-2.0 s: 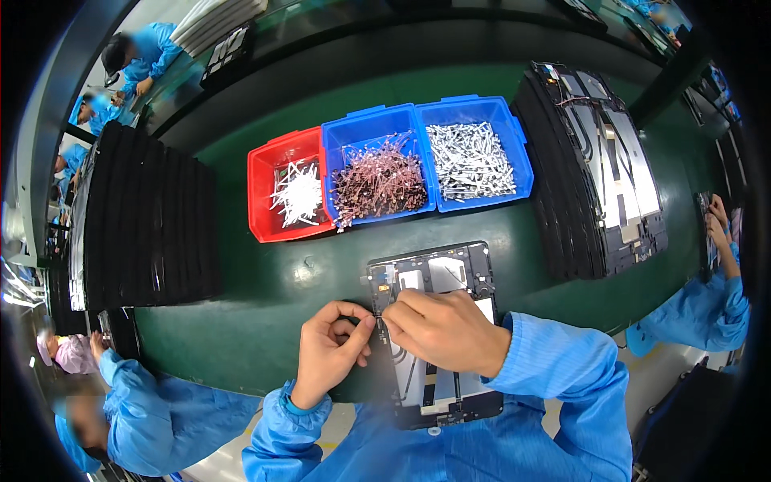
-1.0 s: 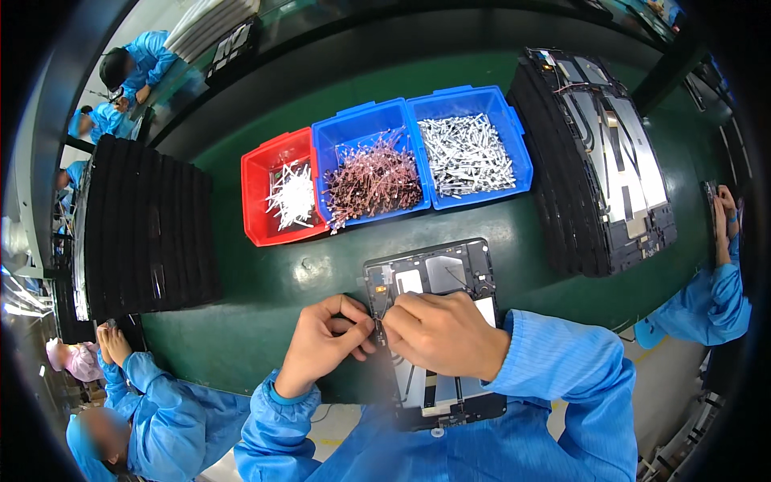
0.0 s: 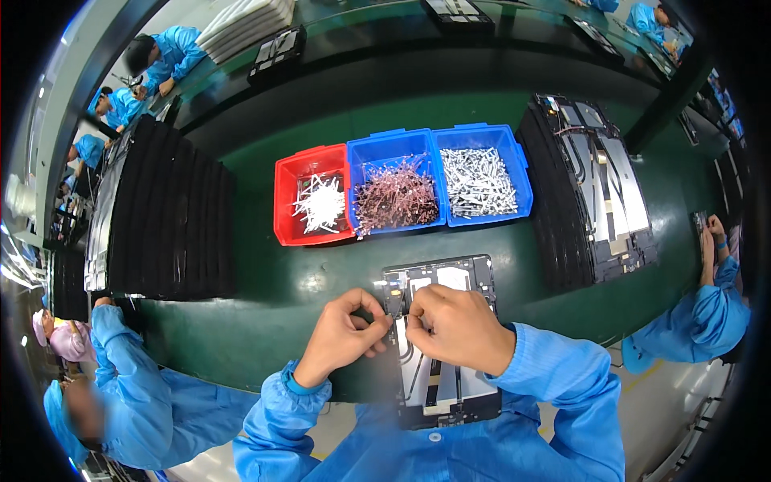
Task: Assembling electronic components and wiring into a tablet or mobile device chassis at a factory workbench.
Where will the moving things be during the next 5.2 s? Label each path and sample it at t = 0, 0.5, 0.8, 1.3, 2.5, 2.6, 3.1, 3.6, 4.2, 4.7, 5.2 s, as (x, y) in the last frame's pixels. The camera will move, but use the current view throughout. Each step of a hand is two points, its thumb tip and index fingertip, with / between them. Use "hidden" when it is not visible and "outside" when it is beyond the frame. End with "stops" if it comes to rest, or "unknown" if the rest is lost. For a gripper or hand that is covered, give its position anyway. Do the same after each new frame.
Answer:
black tablet chassis with silver panel: (442, 341) (441, 345) (441, 345) (441, 345) (441, 345) (441, 345) (441, 345) (443, 343) (351, 341) (307, 316) (311, 324)
small white button strip: hidden hidden hidden hidden (414, 310) (414, 315) (440, 306) (453, 326) (459, 323) (339, 396) (344, 386)
white backing paper strip: hidden hidden hidden hidden hidden (406, 313) (300, 214) hidden hidden hidden hidden
left hand: (390, 320)/(379, 318) (390, 314)/(380, 315) (386, 309)/(378, 310) (381, 309)/(389, 313) (407, 323)/(410, 315) (401, 321)/(405, 314) (307, 230)/(307, 232) (399, 366)/(385, 328) (349, 367)/(340, 340) (354, 354)/(347, 349) (351, 352)/(343, 354)
right hand: (417, 321)/(422, 316) (477, 198)/(479, 190) (475, 193)/(476, 190) (442, 270)/(440, 261) (430, 319)/(431, 312) (428, 327)/(430, 319) (444, 313)/(448, 310) (456, 321)/(462, 320) (465, 318)/(470, 316) (349, 394)/(349, 390) (350, 382)/(353, 380)

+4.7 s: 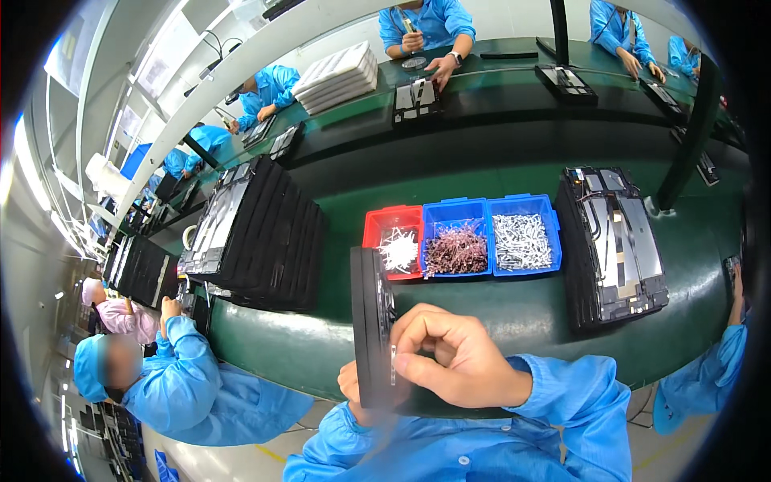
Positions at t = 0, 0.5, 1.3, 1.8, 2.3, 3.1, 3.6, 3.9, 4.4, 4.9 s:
black tablet chassis with silver panel: (376, 328) (380, 329) (386, 331) (389, 330) (397, 331) (371, 330) (595, 259) (629, 231) (622, 233) (622, 228)
small white button strip: (393, 365) (397, 364) (402, 365) (404, 365) (418, 364) hidden hidden hidden hidden hidden
left hand: (405, 369)/(400, 362) (404, 361)/(398, 361) (408, 367)/(404, 363) (408, 368)/(405, 357) (411, 361)/(405, 345) (370, 368)/(345, 335) (542, 367)/(525, 291) (605, 329)/(592, 262) (611, 331)/(594, 266) (542, 331)/(538, 308)
right hand: (399, 365)/(400, 361) (401, 362)/(404, 360) (407, 366)/(411, 365) (408, 365)/(411, 363) (416, 357)/(416, 352) (471, 337)/(475, 293) (641, 300)/(639, 267) (671, 257)/(665, 237) (668, 249)/(658, 238) (685, 211)/(677, 210)

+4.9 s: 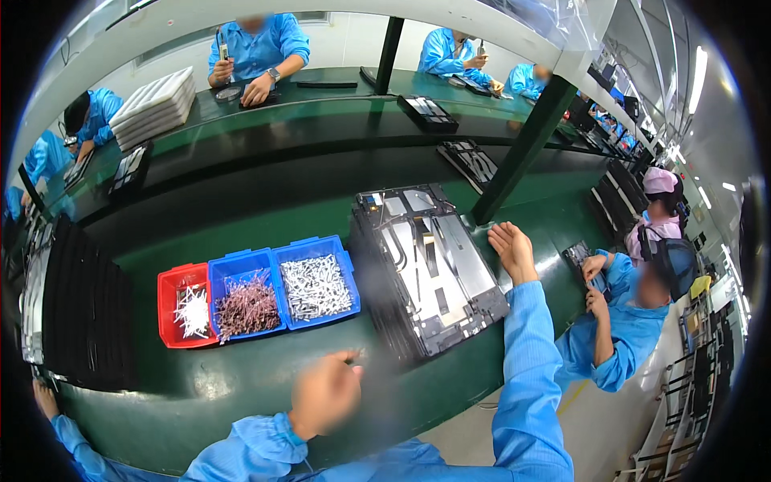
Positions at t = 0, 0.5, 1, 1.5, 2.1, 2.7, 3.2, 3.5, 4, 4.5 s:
black tablet chassis with silver panel: (473, 165) (473, 165) (484, 167) (513, 218) (520, 336) (465, 397) (342, 403) (316, 411) stops
thin red and black wired component: hidden hidden hidden hidden hidden hidden hidden hidden (225, 313) (243, 361)
left hand: (363, 373)/(350, 352) (349, 379)/(346, 380) (349, 380)/(346, 381) (356, 374)/(354, 370) (254, 331)/(249, 319) (232, 320)/(229, 312) (243, 311)/(237, 305) (250, 309)/(244, 304) (223, 320)/(217, 318) (238, 370)/(232, 363)
right hand: (509, 222)/(500, 221) (502, 187)/(494, 188) (505, 180)/(498, 184) (535, 237)/(525, 241) (553, 371)/(552, 359) (557, 429)/(562, 412) (413, 444)/(409, 422) outside (407, 462)/(392, 448) (400, 407)/(389, 399)

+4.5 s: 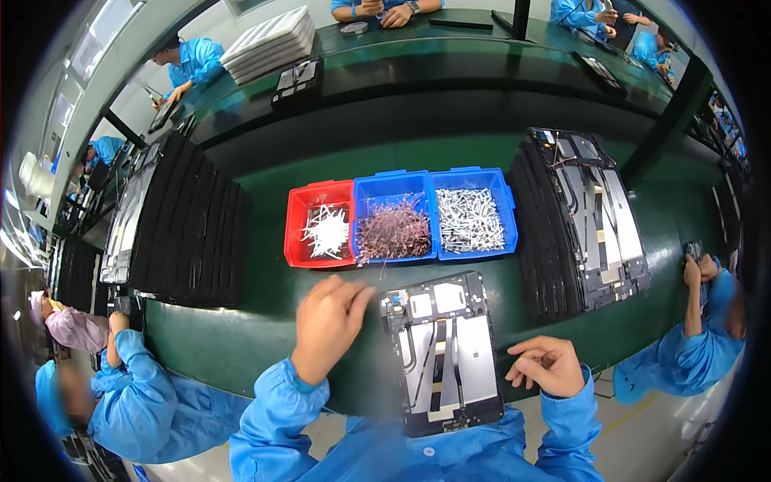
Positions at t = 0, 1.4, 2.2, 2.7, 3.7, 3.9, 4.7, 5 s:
black tablet chassis with silver panel: (441, 352) (441, 352) (442, 352) (438, 357) (444, 368) stops
thin red and black wired component: (375, 287) (345, 321) (349, 311) (367, 348) (409, 343) (409, 343) (410, 357) (411, 358)
thin red and black wired component: (382, 270) (340, 297) stops
left hand: (367, 296)/(361, 288) (340, 327)/(334, 315) (343, 319)/(338, 314) (360, 340)/(357, 339) (402, 347)/(402, 347) (402, 350)/(404, 342) (400, 358)/(405, 352) (402, 359)/(404, 353)
right hand: (521, 364)/(512, 352) (521, 356)/(516, 344) (496, 335)/(498, 315) (460, 295)/(467, 277) (418, 352)/(418, 341) (419, 351)/(420, 342) (422, 362)/(424, 353) (423, 364)/(427, 356)

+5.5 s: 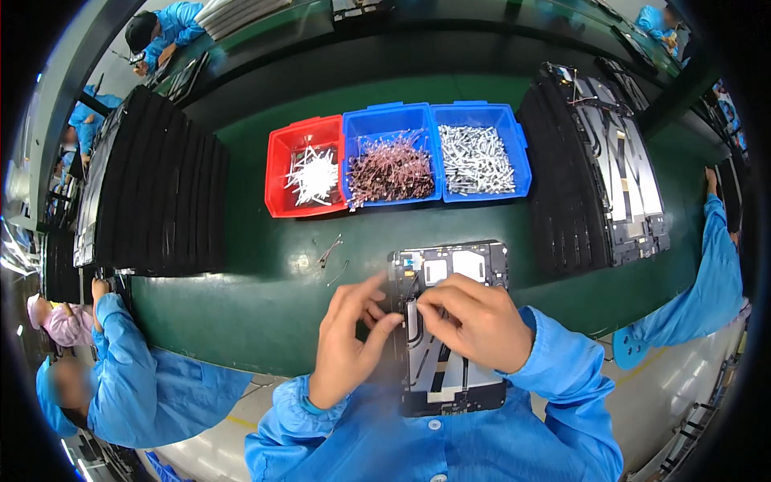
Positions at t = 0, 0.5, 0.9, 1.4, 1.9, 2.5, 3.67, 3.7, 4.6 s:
thin red and black wired component: (413, 300) (401, 302) (401, 304) (401, 302) (401, 302) (401, 301) (409, 282) (410, 281) (414, 293)
left hand: (393, 316)/(385, 285) (390, 306)/(386, 304) (390, 305)/(386, 304) (390, 306)/(387, 306) (388, 306)/(387, 306) (387, 306)/(385, 303) (401, 303)/(392, 299) (401, 303)/(392, 299) (405, 298)/(392, 298)
right hand: (427, 312)/(429, 303) (416, 311)/(418, 304) (419, 317)/(417, 306) (421, 313)/(417, 305) (418, 313)/(417, 303) (419, 310)/(420, 304) (432, 268)/(430, 260) (431, 269)/(429, 260) (432, 272)/(435, 266)

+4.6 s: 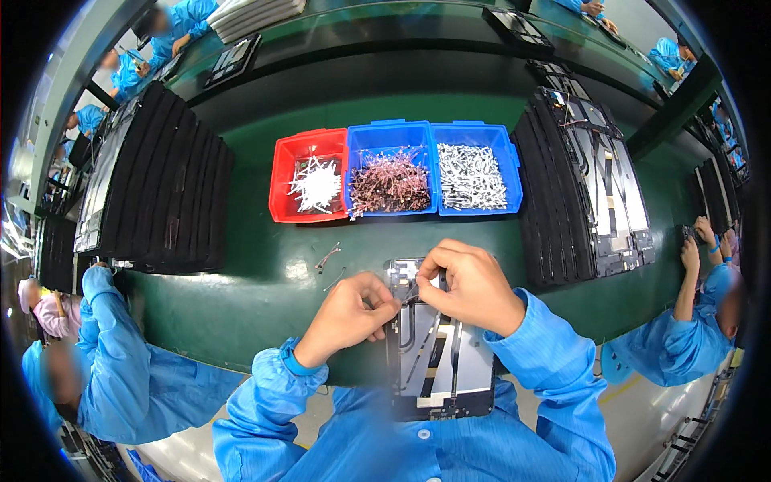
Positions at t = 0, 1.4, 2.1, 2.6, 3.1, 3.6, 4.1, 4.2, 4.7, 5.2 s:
black tablet chassis with silver panel: (441, 337) (441, 337) (441, 337) (441, 337) (443, 338) (409, 319) (367, 278) (364, 283) stops
small white button strip: hidden (447, 174) (415, 285) (466, 272) (471, 325) (494, 314) (408, 370) (406, 367) (405, 365) (410, 363)
white backing paper strip: hidden hidden (408, 284) (304, 180) hidden hidden hidden hidden hidden hidden
left hand: (399, 305)/(386, 305) (390, 277)/(384, 275) (402, 280)/(405, 284) (297, 187)/(295, 194) (407, 334)/(398, 306) (395, 341)/(377, 308) (394, 316)/(372, 326) (396, 318)/(374, 326) (391, 318)/(371, 320) (397, 326)/(373, 327)
right hand: (426, 281)/(429, 275) (455, 189)/(457, 181) (429, 292)/(430, 283) (472, 277)/(473, 272) (475, 312)/(478, 314) (500, 311)/(500, 305) (417, 365)/(422, 365) (413, 363)/(418, 364) (409, 363)/(415, 359) (415, 361)/(424, 360)

